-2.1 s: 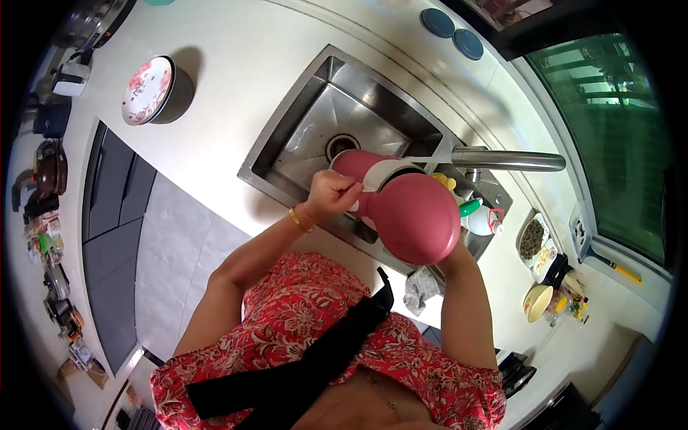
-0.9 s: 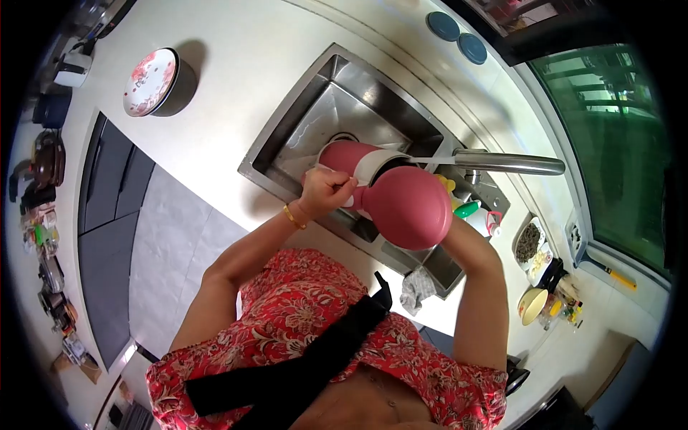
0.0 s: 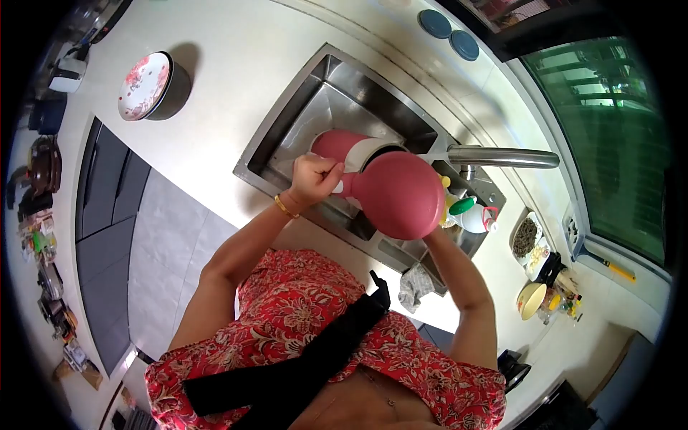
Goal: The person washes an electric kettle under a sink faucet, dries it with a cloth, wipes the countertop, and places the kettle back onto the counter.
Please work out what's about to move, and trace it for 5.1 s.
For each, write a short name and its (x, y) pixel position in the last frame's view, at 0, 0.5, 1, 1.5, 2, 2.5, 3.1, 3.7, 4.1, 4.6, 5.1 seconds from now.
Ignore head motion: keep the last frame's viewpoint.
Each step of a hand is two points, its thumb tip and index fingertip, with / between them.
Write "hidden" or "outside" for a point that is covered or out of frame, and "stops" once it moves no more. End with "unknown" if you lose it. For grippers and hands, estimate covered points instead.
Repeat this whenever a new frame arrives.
pink and white electric kettle: (368, 172) (367, 185) (371, 183) (378, 159) (370, 164) (371, 165) (375, 156) (390, 165) (377, 136) (368, 173) (358, 197)
small gray scouring pad: hidden hidden hidden hidden (421, 127) hidden hidden hidden hidden hidden (350, 171)
left hand: (341, 168)/(328, 179) (351, 189)/(337, 195) (343, 177)/(333, 186) (336, 148)/(334, 162) (327, 151)/(329, 170) (314, 145)/(326, 158) (323, 147)/(337, 158) (331, 146)/(342, 163) (342, 144)/(353, 159) (336, 159)/(328, 174) (345, 185)/(331, 189)
right hand: (384, 195)/(385, 170) (401, 220)/(399, 197) (376, 197)/(375, 173) (373, 183)/(370, 174) (423, 144)/(425, 131) (390, 148)/(378, 144) (392, 165)/(394, 156) (401, 150)/(389, 143) (386, 176)/(406, 163) (415, 147)/(394, 142) (365, 173)/(352, 170)

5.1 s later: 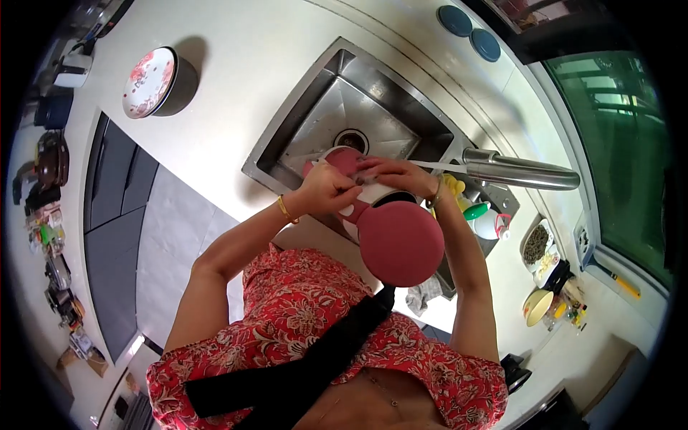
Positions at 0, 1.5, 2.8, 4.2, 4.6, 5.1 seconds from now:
pink and white electric kettle: (371, 204) (405, 163) (317, 190) (318, 158) (311, 150) (319, 149)
small gray scouring pad: (363, 175) (496, 193) hidden (383, 203) stops
left hand: (358, 191)/(343, 194) (361, 165)/(355, 149) (366, 172)/(314, 162) (410, 139)/(360, 144) (405, 139)/(361, 130) (381, 72)/(343, 104)
right hand: (379, 178)/(365, 174) (509, 187)/(502, 181) (368, 146)/(358, 132) (388, 192)/(389, 183) (399, 182)/(384, 193) (395, 181)/(385, 182)

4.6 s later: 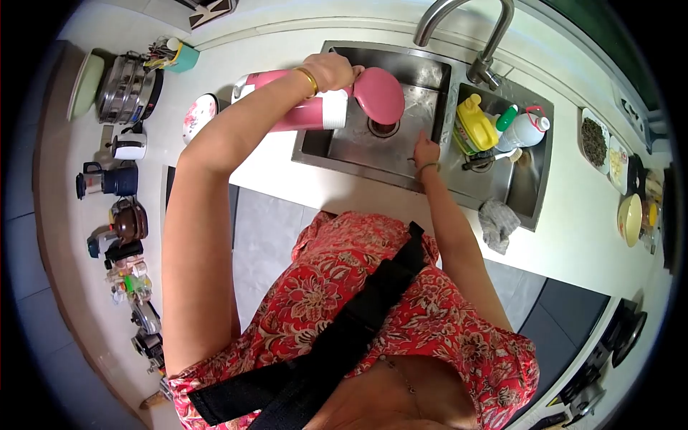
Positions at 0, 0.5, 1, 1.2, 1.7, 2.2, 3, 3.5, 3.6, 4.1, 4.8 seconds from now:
pink and white electric kettle: (304, 107) (307, 103) (340, 89) (348, 92) (354, 84) (368, 103) (358, 99) (312, 86) (297, 84) (280, 73) (324, 51)
gray striped cloth: (498, 226) (498, 226) (498, 226) (498, 226) (498, 226) (498, 226) (472, 164) (516, 93) (514, 87) (512, 95) (327, 51)
small gray scouring pad: (413, 156) (412, 159) (410, 101) (374, 61) (412, 137) (429, 185) (428, 191) stops
left hand: (365, 68)/(336, 82) (315, 35)/(306, 66) (274, 51)/(297, 62) (290, 49)/(314, 63) (291, 48)/(317, 63) (310, 66)/(333, 86) (296, 77)/(323, 91) (246, 96)/(277, 101) (237, 98)/(268, 101) (224, 93)/(252, 90) (259, 74)/(298, 71)
right hand: (421, 130)/(414, 147) (418, 131)/(412, 139) (406, 102)/(403, 97) (376, 76)/(384, 58) (418, 145)/(420, 131) (437, 198)/(437, 187) (494, 148)/(494, 147) (520, 81)/(524, 72) (520, 76)/(520, 65) (521, 80)/(519, 70) (336, 65)/(344, 35)

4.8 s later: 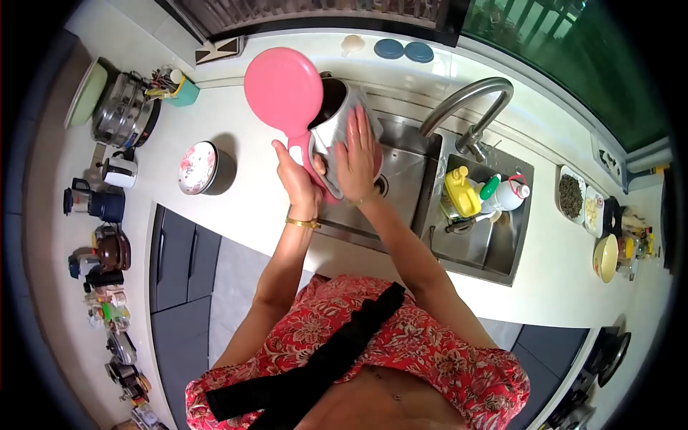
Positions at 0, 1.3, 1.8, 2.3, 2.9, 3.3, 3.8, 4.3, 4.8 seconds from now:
pink and white electric kettle: (333, 131) (329, 147) (315, 156) (309, 155) (324, 135) (332, 149) (347, 149) (336, 165) (342, 202)
gray striped cloth: (342, 140) (398, 174) (393, 176) (375, 176) (355, 162) (406, 168) (378, 228) (397, 199) (382, 153)
left hand: (272, 145)/(307, 148) (250, 157)/(279, 163) (241, 170)/(269, 171) (238, 172)/(265, 173) (252, 153)/(284, 157) (222, 159)/(253, 168) (246, 157)/(277, 175) (261, 182)/(290, 192) (290, 201)/(297, 222)
right hand: (342, 145)/(352, 117) (397, 177)/(391, 176) (417, 163)/(410, 163) (397, 180)/(386, 168) (333, 185)/(341, 159) (369, 120)/(352, 115) (377, 177)/(360, 167) (397, 173)/(382, 164) (390, 168)/(386, 154)

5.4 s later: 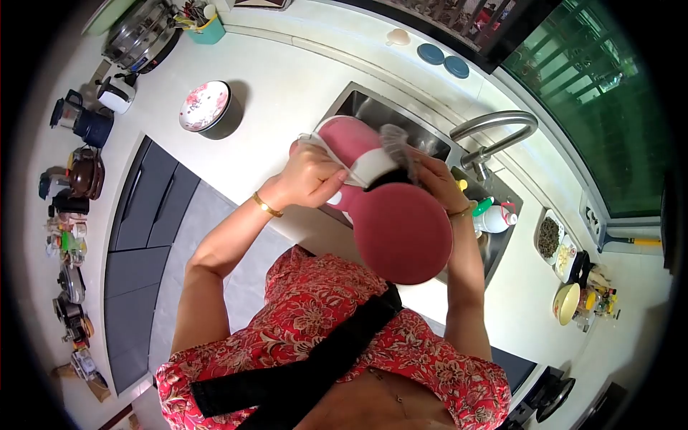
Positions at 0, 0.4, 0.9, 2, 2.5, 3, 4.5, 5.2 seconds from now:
pink and white electric kettle: (368, 177) (385, 199) (362, 154) (358, 157) (306, 125) (280, 81) (273, 78) (268, 79)
gray striped cloth: (396, 145) (374, 139) hidden (384, 204) (370, 174) (302, 103) (283, 86) (294, 137)
left hand: (343, 172)/(327, 182) (354, 135)/(348, 152) (282, 94)/(303, 91) (301, 133)/(321, 151) (254, 120)/(274, 132) (250, 103)/(263, 108) (266, 102)/(278, 96) (278, 115)/(278, 110)
right hand: (412, 169)/(401, 157) (380, 142)/(360, 136) (411, 157)/(395, 143) (410, 158)/(395, 147) (410, 150)/(380, 138) (302, 103)/(308, 98) (275, 91)/(295, 75) (308, 115)/(300, 114)

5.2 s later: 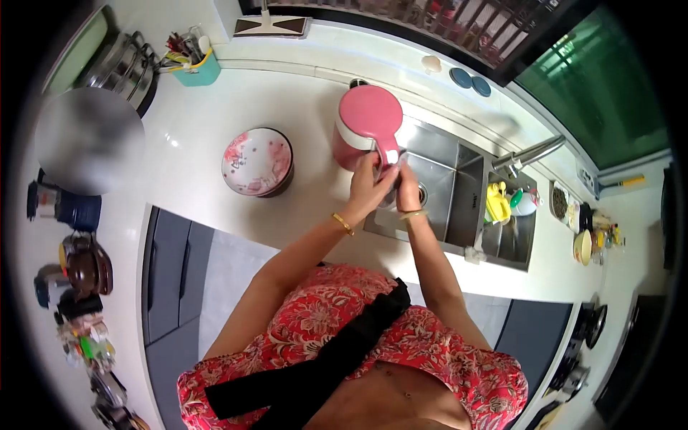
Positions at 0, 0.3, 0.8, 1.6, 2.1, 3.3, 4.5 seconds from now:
pink and white electric kettle: (365, 127) (358, 127) (368, 132) (369, 126) (367, 127) (377, 156) (323, 132)
gray striped cloth: (391, 183) (380, 182) (361, 181) (392, 146) (385, 145) (411, 174) (372, 217)
left hand: (395, 168)/(385, 161) (383, 172)/(366, 164) (353, 165)/(351, 147) (369, 173)/(362, 154) (365, 175)/(360, 151) (334, 167)/(335, 151) (278, 80)/(293, 70)
right hand: (404, 160)/(389, 158) (380, 163)/(368, 164) (374, 165)/(365, 164) (377, 152)/(397, 141) (384, 142)/(391, 134) (425, 130)/(410, 124) (415, 176)/(382, 146)

